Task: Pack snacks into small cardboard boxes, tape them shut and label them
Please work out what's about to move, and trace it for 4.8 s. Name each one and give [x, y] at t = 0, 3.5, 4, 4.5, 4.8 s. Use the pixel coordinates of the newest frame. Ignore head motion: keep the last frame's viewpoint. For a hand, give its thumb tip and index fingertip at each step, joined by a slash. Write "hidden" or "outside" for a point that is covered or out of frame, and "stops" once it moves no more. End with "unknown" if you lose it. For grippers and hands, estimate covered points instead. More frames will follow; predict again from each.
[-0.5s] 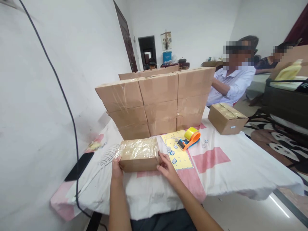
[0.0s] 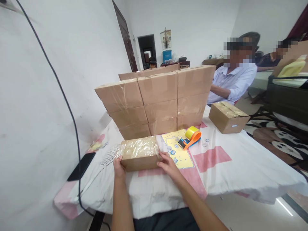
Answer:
taped cardboard box: [140, 153] [243, 136] stops
small cardboard box with flaps: hidden [98, 131] [122, 139] [151, 150] [147, 150]
right hand: [158, 162]/[156, 151] [186, 180]/[186, 183] [169, 197]/[170, 175] [163, 164]/[167, 147] [167, 166]/[168, 164]

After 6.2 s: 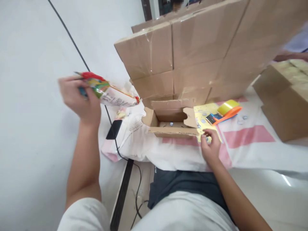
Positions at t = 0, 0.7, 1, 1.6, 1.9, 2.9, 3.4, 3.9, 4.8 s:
small cardboard box with flaps: [171, 123] [169, 121] [176, 120] [172, 118] [173, 119] [175, 117] [174, 118] stops
snack bag: [110, 93] [162, 101] [177, 115] stops
orange tape dispenser with yellow tape: [225, 112] [225, 112] [225, 112] [225, 112] [225, 112] [225, 112] [221, 114] [218, 116] [219, 116]
left hand: [88, 87]/[87, 86] [125, 85]/[124, 86] [161, 115]/[161, 106] [167, 122]/[165, 112] [165, 137]/[153, 110] [177, 120]/[173, 111] [184, 123]/[178, 109] [214, 132]/[209, 116] [224, 123]/[222, 127]
right hand: [204, 136]/[203, 131] [192, 121]/[186, 117] [205, 119]/[201, 117] [195, 119]/[187, 118] [193, 119]/[186, 120] [190, 113]/[183, 113] unknown

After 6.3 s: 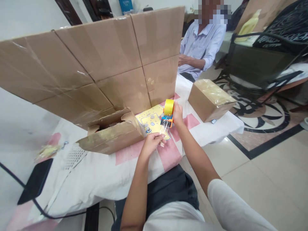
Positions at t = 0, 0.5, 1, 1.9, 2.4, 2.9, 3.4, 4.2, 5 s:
orange tape dispenser with yellow tape: [168, 113] [154, 114] [153, 114] [158, 112] [169, 105] [167, 105] [166, 106] [167, 108] [170, 109]
strip of clear tape: hidden hidden hidden [167, 132] [169, 140] [161, 140] [157, 138] [142, 126] [107, 133]
left hand: [167, 134]/[166, 138] [155, 120]/[157, 122] [152, 117]/[155, 119] [165, 125]/[168, 128] [170, 130]/[174, 132] [163, 130]/[167, 132] [158, 130]/[162, 132] [151, 127]/[155, 126] [105, 135]/[86, 128]
right hand: [175, 100]/[170, 106] [160, 116]/[152, 118] [155, 117]/[153, 121] [163, 108]/[154, 117] [174, 103]/[163, 110] [159, 109]/[164, 109] [163, 108]/[165, 110] [169, 105]/[169, 109] [151, 110]/[153, 103]

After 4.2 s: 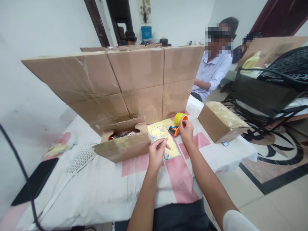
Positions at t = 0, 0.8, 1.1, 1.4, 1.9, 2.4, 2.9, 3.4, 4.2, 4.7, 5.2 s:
small cardboard box with flaps: [123, 141] [123, 141] [128, 143] [128, 140] [129, 140] [129, 140] [128, 140] [130, 141] [132, 140] stops
strip of clear tape: [156, 138] [125, 140] [122, 145] [125, 147] [125, 148] [120, 147] [109, 140] [126, 136] [139, 131] [140, 131] [142, 130]
left hand: [166, 140]/[168, 140] [126, 142]/[107, 132] [122, 143]/[102, 134] [122, 141]/[105, 135] [123, 141]/[106, 135] [116, 142]/[103, 137] [104, 135]/[100, 137] [128, 130]/[123, 131] [141, 126]/[134, 128] [142, 129]/[133, 126] [141, 125]/[132, 123]
right hand: [181, 121]/[181, 125] [166, 123]/[167, 117] [142, 122]/[140, 117] [148, 128]/[144, 125] [145, 132]/[145, 121] [146, 132]/[143, 131] [147, 132]/[142, 131] [147, 132]/[142, 129] [146, 132]/[142, 128] [146, 132]/[143, 124] [146, 132]/[147, 118]

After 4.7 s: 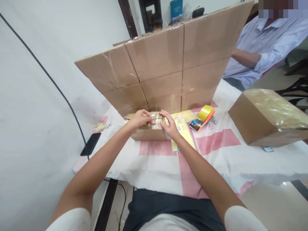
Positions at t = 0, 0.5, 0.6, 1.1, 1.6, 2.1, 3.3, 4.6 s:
small cardboard box with flaps: [147, 128] [148, 128] [147, 128] [148, 127] [147, 128] [146, 128] [143, 137] [143, 137]
small label sticker: [216, 122] [216, 122] [216, 122] [216, 122] [216, 122] [216, 122] [216, 135] [169, 137]
left hand: [156, 119]/[149, 115] [155, 115]/[147, 112] [155, 118]/[148, 114] [156, 119]/[150, 117] [157, 125]/[161, 118] [158, 133]/[159, 118] [179, 191]/[183, 193] [179, 195]/[183, 198]
right hand: [160, 122]/[158, 114] [160, 122]/[162, 108] [160, 121]/[161, 108] [160, 121]/[161, 109] [161, 121]/[163, 108] [158, 131]/[160, 110] [216, 141]/[214, 136] [171, 141]/[169, 140]

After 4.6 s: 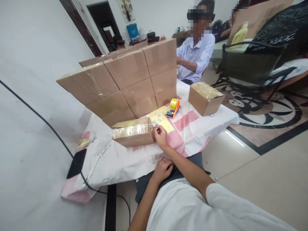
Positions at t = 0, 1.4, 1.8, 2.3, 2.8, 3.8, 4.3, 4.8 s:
left hand: [172, 165]/[176, 166] [136, 131]/[137, 126] stops
right hand: [156, 128]/[154, 128] [154, 138]/[150, 130] [156, 135]/[150, 130] [154, 135]/[149, 127] [153, 133]/[150, 126] [150, 130]/[149, 127] [153, 128]/[151, 127] [150, 130]/[149, 128]

